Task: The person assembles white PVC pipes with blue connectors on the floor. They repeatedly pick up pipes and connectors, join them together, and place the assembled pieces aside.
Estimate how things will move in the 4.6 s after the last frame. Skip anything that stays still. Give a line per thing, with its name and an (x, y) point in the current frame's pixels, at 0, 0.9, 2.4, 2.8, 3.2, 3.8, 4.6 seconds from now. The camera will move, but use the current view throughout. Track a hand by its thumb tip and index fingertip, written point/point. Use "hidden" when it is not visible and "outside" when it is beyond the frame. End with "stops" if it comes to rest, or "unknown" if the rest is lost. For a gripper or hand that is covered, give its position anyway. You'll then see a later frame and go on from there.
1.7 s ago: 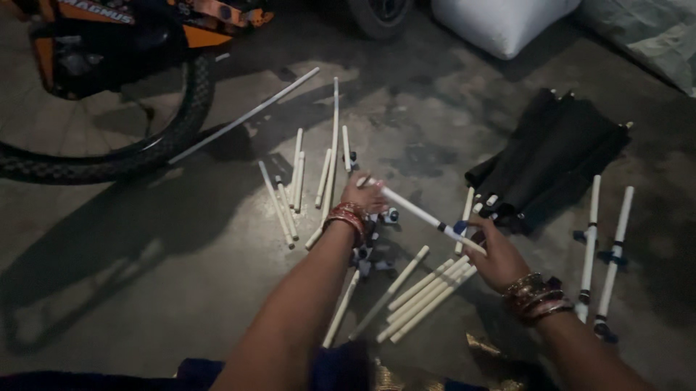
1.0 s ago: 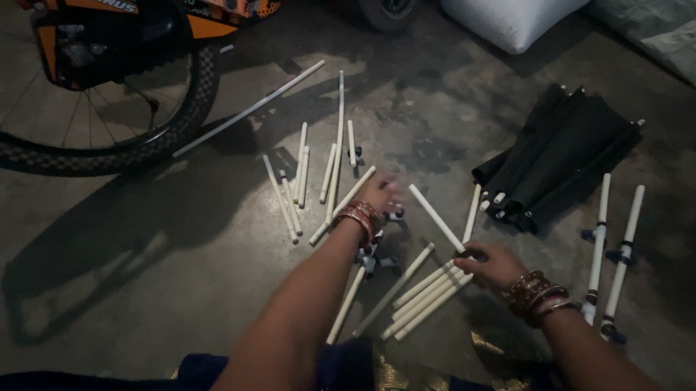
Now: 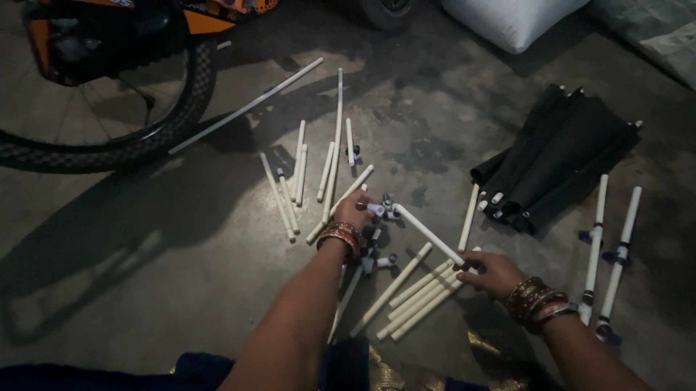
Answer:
white pipe assembly with blue connector: (465, 265) (460, 264) (471, 250) (476, 248) (470, 245) stops
white and black connector: (375, 209) (385, 198) (399, 184) (405, 187) (409, 172) (398, 192) (406, 188)
left hand: (369, 213)/(372, 203) (380, 195)/(375, 184) (397, 181)/(393, 173) (405, 184)/(404, 174) (380, 169)/(385, 158) (333, 211)/(337, 205) (308, 206)/(304, 197)
right hand: (459, 276)/(459, 262) (454, 272)/(455, 267) (461, 258)/(463, 252) (461, 253)/(465, 250) (456, 250)/(461, 244) (452, 259)/(457, 246) (456, 256)/(461, 245)

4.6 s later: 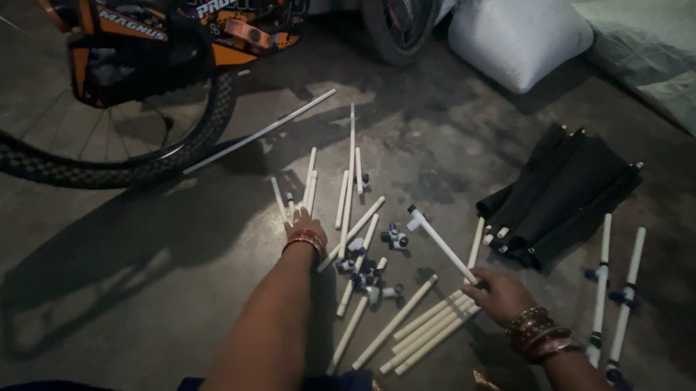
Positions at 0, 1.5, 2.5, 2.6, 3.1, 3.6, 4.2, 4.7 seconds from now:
white pipe assembly with blue connector: (478, 283) (482, 289) (491, 289) (492, 290) (499, 292) (620, 306) (659, 371) (659, 385)
white and black connector: (415, 217) (410, 222) (421, 223) (418, 226) (430, 220) (600, 218) (667, 304) (671, 316)
short white pipe: (311, 195) (360, 192) (375, 186) (376, 186) (390, 177) (594, 169) (673, 270) (679, 280)
left hand: (317, 230)/(314, 221) (379, 200)/(375, 195) (398, 194)/(397, 198) (399, 196)/(398, 199) (417, 196)/(413, 195) (431, 219)/(419, 212) (489, 260)/(479, 245) (486, 261)/(477, 246)
right hand: (465, 289)/(470, 278) (463, 292)/(466, 276) (475, 287)/(477, 283) (477, 287)/(480, 281) (478, 285)/(482, 276) (580, 302)/(594, 301) (615, 374)/(622, 374) outside

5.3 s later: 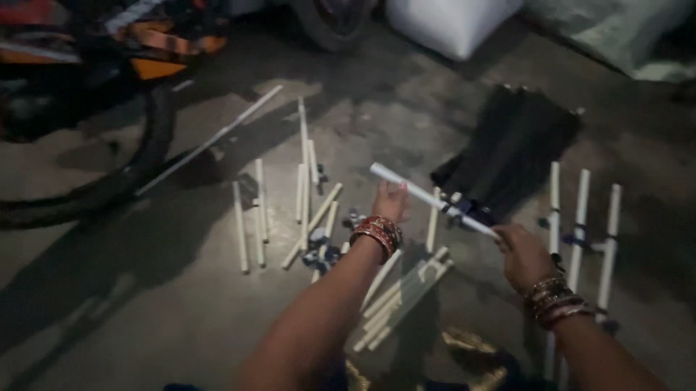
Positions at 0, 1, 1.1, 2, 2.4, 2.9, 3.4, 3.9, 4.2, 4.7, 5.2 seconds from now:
white pipe assembly with blue connector: (448, 209) (440, 242) (440, 243) (436, 242) (436, 241) (433, 244) (434, 241) (437, 243) (423, 245) (420, 236) (425, 235)
blue and white connector: hidden hidden hidden (348, 206) (350, 209) (361, 220) (371, 218) (371, 217) (352, 208) (347, 192) (357, 197)
left hand: (405, 188)/(395, 185) (356, 214)/(351, 206) (345, 228)/(341, 220) (344, 212)/(346, 199) (345, 208)/(350, 205) (355, 217)/(360, 221) (367, 213)/(370, 216) (365, 205)/(369, 205) (347, 200)/(352, 197) (341, 186)/(349, 174) (354, 192)/(355, 180)
right hand: (510, 243)/(500, 230) (434, 246)/(435, 239) (436, 246)/(435, 239) (435, 247)/(434, 242) (435, 245)/(435, 243) (431, 250)/(430, 244) (433, 248)/(433, 242) (431, 249)/(432, 241) (433, 258)/(431, 231) (433, 242)/(434, 251) (435, 244)/(439, 249)

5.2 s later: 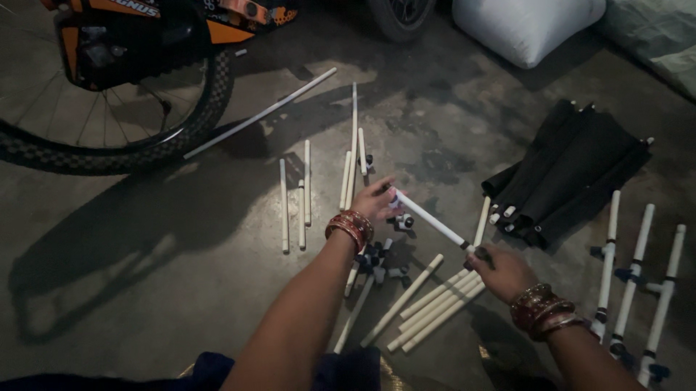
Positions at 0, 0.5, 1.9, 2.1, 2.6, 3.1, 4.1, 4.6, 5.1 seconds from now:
white pipe assembly with blue connector: (469, 248) (466, 258) (496, 257) (500, 258) (505, 258) (509, 260) (655, 311) (665, 363) (678, 369)
blue and white connector: (395, 197) (417, 203) (435, 217) (435, 224) (438, 235) (436, 241) (631, 231) (671, 292) (684, 318)
short white pipe with black mark: (301, 215) (301, 215) (398, 208) (394, 211) (398, 218) (400, 226) (639, 180) (693, 250) outside
left hand: (394, 191)/(395, 179) (384, 191)/(384, 184) (386, 212)/(385, 208) (384, 214)/(383, 213) (392, 218)/(380, 223) (399, 227)/(385, 235) (458, 231)/(463, 210) (464, 246)/(469, 226) (439, 238)/(441, 220)
right hand: (470, 258)/(473, 263) (458, 256)/(449, 258) (490, 258)/(482, 248) (494, 259)/(486, 253) (506, 263)/(495, 253) (504, 262)/(495, 254) (642, 303)/(644, 291) (655, 358)/(666, 353) (650, 358)/(667, 361)

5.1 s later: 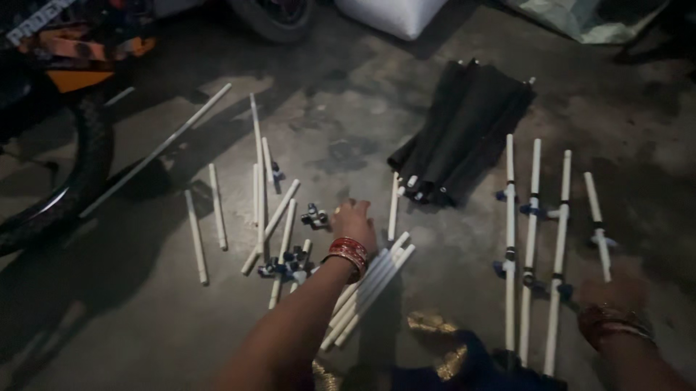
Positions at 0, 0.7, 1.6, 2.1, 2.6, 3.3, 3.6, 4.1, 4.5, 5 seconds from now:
white pipe assembly with blue connector: (557, 282) (552, 271) (442, 274) (501, 260) outside (445, 317) (438, 296) (426, 293) (445, 299) (452, 313)
white and black connector: (562, 212) (563, 210) (344, 174) (385, 189) (406, 219) hidden hidden hidden hidden hidden
short white pipe: (567, 176) (566, 175) (288, 147) (317, 181) (354, 191) (343, 209) (342, 215) (340, 222) (350, 215) (351, 214)
white pipe assembly with blue connector: (608, 282) (601, 332) stops
short white pipe with black mark: (593, 198) (616, 209) stops
blue and black connector: hidden hidden hidden hidden hidden hidden (300, 230) (311, 205) (319, 198) (315, 195)
left hand: (368, 222)/(366, 204) (319, 217)/(313, 205) (301, 164)/(290, 162) (294, 167)/(293, 163) (337, 169)/(339, 169) (292, 252)/(295, 245) (294, 231)/(291, 228) (309, 211)/(303, 196) (323, 212)/(311, 190) (323, 210)/(310, 184)
right hand: (585, 279)/(599, 277) (510, 267)/(529, 265) (480, 213)/(474, 196) (526, 217)/(510, 199) (404, 213)/(408, 196) (390, 225)/(394, 219) (388, 229)/(393, 226) (388, 238)/(394, 237) (397, 232)/(401, 230) (398, 231)/(402, 230)

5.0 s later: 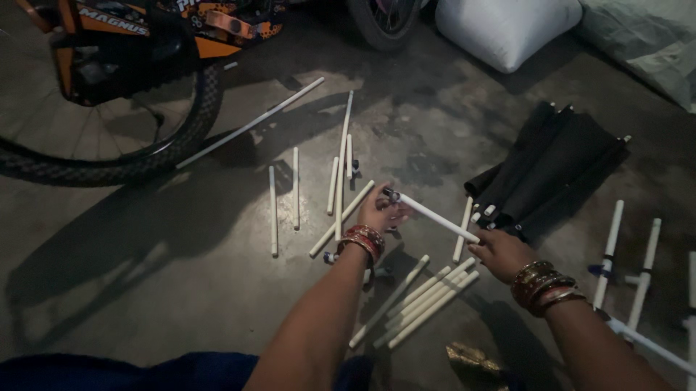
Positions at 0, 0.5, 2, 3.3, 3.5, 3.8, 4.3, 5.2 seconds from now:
white pipe assembly with blue connector: (606, 319) (609, 321) (620, 331) (581, 313) (582, 313) (580, 311) (589, 314) (616, 312)
short white pipe: (439, 219) (441, 220) (439, 221) (421, 221) (422, 219) (421, 220) (424, 218) (437, 217)
blue and black connector: (391, 195) (393, 192) (404, 206) (389, 205) (388, 205) (388, 204) (390, 202) (399, 201)
short white pipe: (333, 186) (333, 186) (333, 186) (333, 186) (336, 186) (328, 198) (344, 185) (355, 174)
left hand: (397, 210)/(388, 184) (400, 194)/(395, 183) (358, 209)/(353, 197) (336, 220)/(338, 212) (335, 223)/(336, 218) (323, 216)/(322, 214) (367, 188)/(368, 187) (385, 182)/(384, 184)
right hand: (472, 246)/(473, 247) (472, 247)/(473, 244) (470, 238)/(466, 246) (449, 234)/(450, 251) (448, 233)/(451, 251) (447, 234)/(450, 252) (451, 232)/(453, 250) (466, 231)/(466, 240)

